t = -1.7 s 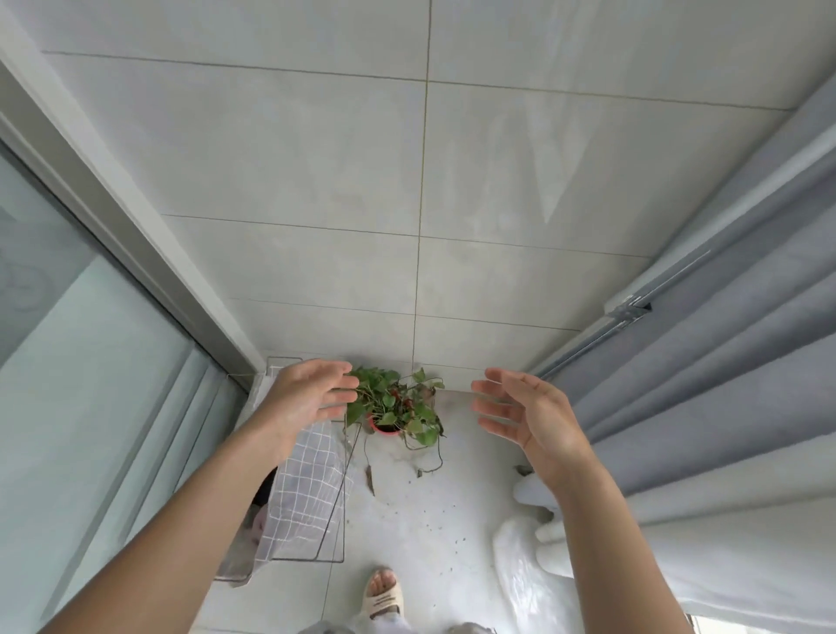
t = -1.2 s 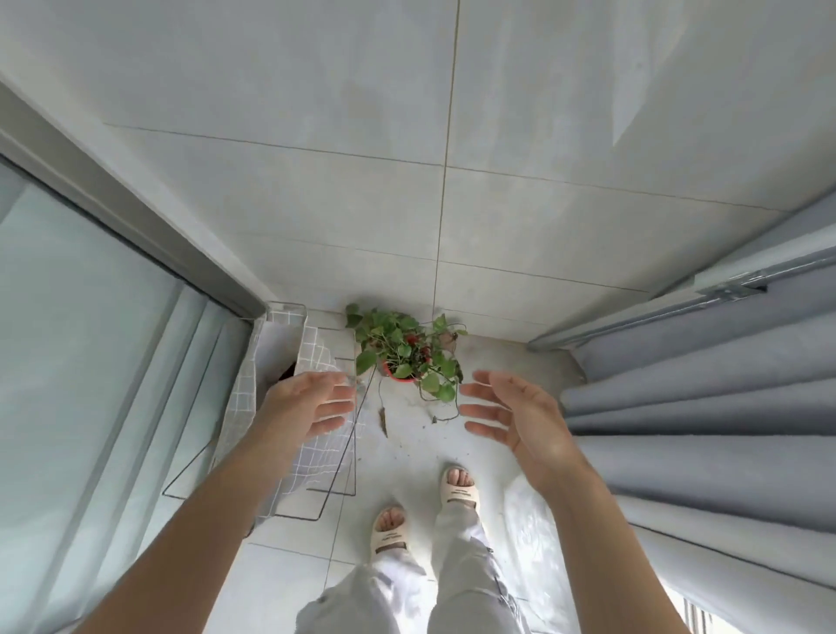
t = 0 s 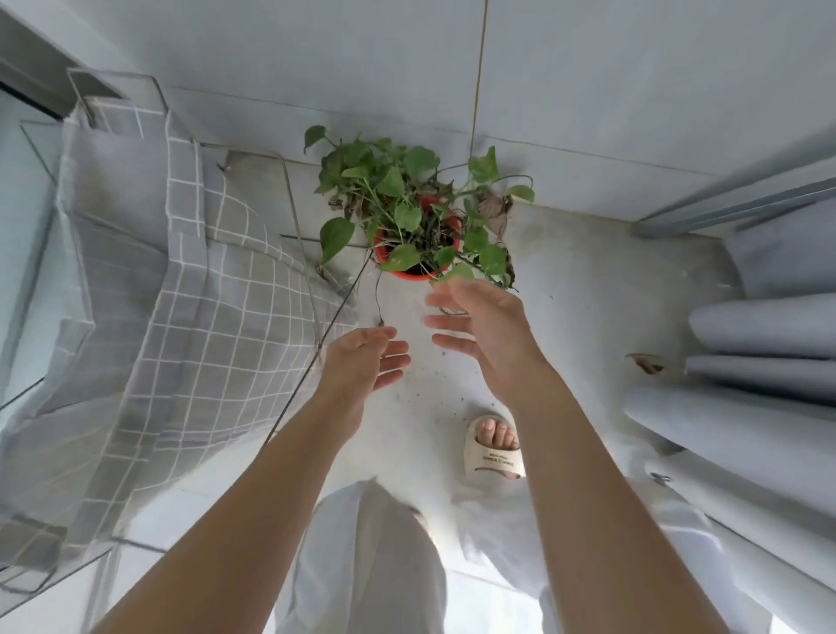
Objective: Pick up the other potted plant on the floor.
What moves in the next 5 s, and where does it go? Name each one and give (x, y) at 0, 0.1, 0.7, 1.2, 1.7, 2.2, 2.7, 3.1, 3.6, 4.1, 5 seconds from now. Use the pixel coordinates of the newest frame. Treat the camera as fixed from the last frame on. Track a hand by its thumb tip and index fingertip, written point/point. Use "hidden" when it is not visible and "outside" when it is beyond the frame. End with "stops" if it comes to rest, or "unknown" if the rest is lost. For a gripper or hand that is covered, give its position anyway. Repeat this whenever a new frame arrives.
pothos with withered leaves in a red pot: (415, 235) (415, 235) (415, 235) (415, 235) (413, 237) (419, 245) (429, 269) (430, 270) (430, 273) (429, 258) (472, 165)
left hand: (380, 341)/(396, 337) (382, 334)/(395, 329) (356, 292)/(366, 285) (374, 282)/(386, 277) (377, 273)/(388, 264) (388, 298)/(398, 279) (410, 320)/(411, 303) (401, 307)/(403, 286) (398, 317)/(403, 284) (392, 308)/(397, 268) (391, 237)/(393, 175)
right hand: (449, 285)/(435, 293) (425, 280)/(412, 299) (394, 319)/(410, 297) (410, 303)/(415, 295) (421, 285)/(415, 275) (437, 293)/(432, 280) (461, 317)/(463, 302) (455, 317)/(459, 294) (448, 311)/(447, 296) (455, 295)/(448, 281) (563, 218)/(539, 186)

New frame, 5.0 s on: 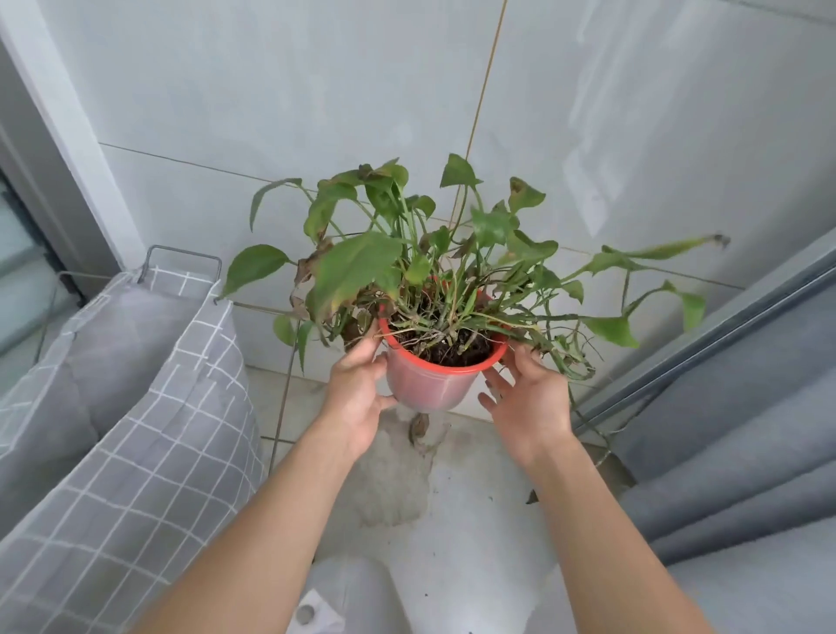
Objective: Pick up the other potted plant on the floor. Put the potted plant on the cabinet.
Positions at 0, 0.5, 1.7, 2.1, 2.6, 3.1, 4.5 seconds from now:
pothos with withered leaves in a red pot: (441, 333) (458, 330) (463, 309) (458, 306) (441, 296) (462, 304) hidden
left hand: (386, 369)/(394, 325) (399, 371)/(404, 326) (406, 328)/(408, 302) (399, 327)/(409, 322) (382, 320)/(405, 312) (396, 323)/(439, 315) unknown
right hand: (513, 349)/(494, 331) (504, 347)/(507, 331) (510, 321)/(483, 316) (506, 317)/(476, 311) (490, 323)/(467, 311) (487, 339)/(446, 329) unknown

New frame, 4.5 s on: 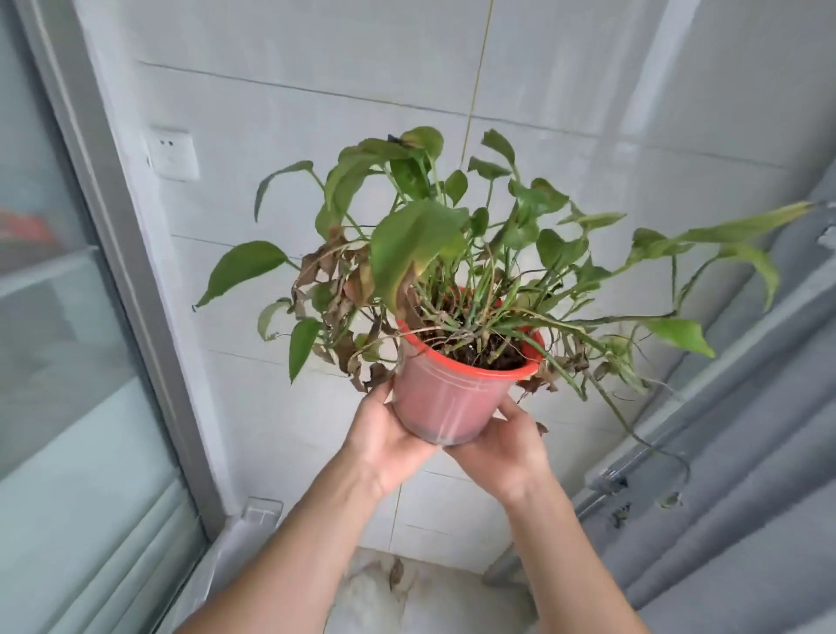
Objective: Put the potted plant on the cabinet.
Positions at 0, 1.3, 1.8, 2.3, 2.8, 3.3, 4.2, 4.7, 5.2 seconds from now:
pothos with withered leaves in a red pot: (464, 342) outside hidden hidden hidden hidden hidden hidden hidden
left hand: (409, 369)/(448, 369) outside unknown
right hand: (477, 383)/(437, 382) outside unknown

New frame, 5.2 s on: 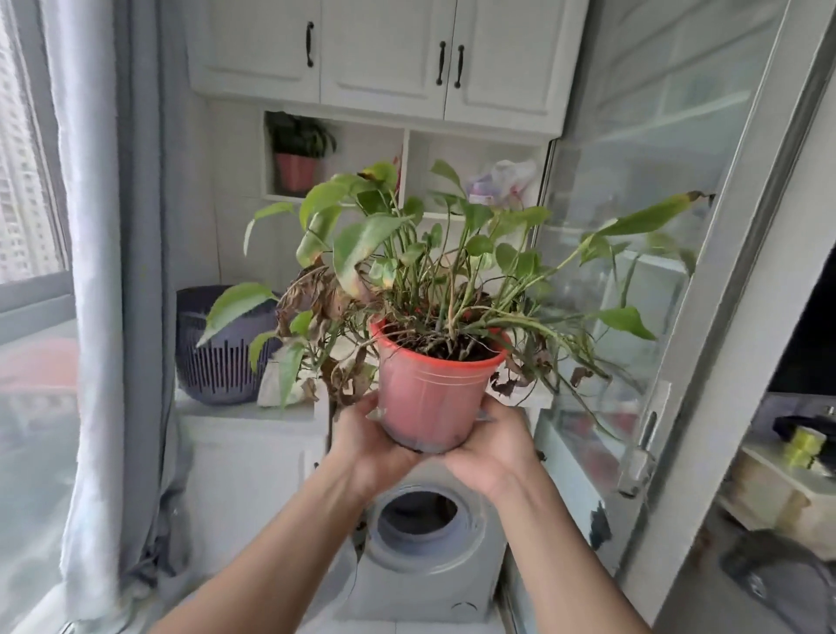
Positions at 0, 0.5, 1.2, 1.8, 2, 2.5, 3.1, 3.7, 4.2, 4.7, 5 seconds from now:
pothos with withered leaves in a red pot: (436, 345) (421, 312) (451, 267) (444, 246) (443, 240) (451, 200) (454, 172) (451, 167) (446, 170) (442, 172) (440, 175)
left hand: (389, 392)/(439, 399) (389, 351)/(424, 357) (427, 297)/(450, 301) (423, 271)/(443, 272) (423, 265)/(442, 264) (435, 216)/(448, 220) (441, 186)/(452, 193) (442, 179)/(433, 182) (442, 183)/(432, 183) (437, 184)/(430, 187) (435, 187)/(430, 191)
right hand: (460, 398)/(429, 390) (440, 363)/(423, 347) (461, 306)/(447, 296) (454, 275)/(444, 268) (453, 268)/(442, 261) (460, 230)/(449, 222) (464, 198)/(454, 191) (458, 192)/(451, 185) (454, 194)/(447, 186) (456, 191)/(449, 194) (455, 192)/(449, 196)

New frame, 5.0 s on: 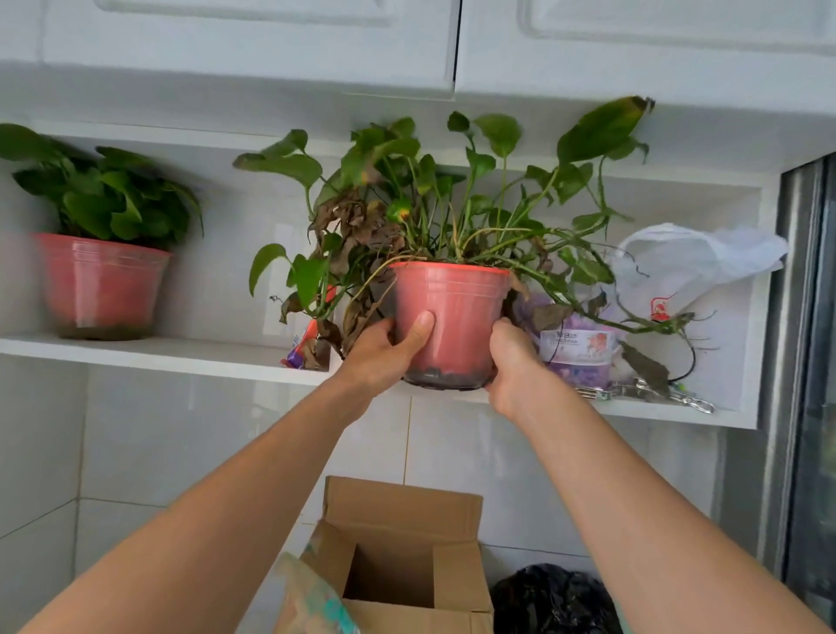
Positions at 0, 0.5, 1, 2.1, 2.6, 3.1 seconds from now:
left hand: (433, 309)/(423, 319) (436, 312)/(410, 290) (438, 309)/(408, 287) (434, 309)/(408, 288) (431, 313)/(414, 309) (430, 346)/(411, 325)
right hand: (498, 320)/(480, 329) (440, 329)/(485, 310) (439, 339)/(484, 311) (435, 340)/(475, 317) (437, 340)/(474, 317) (448, 355)/(472, 338)

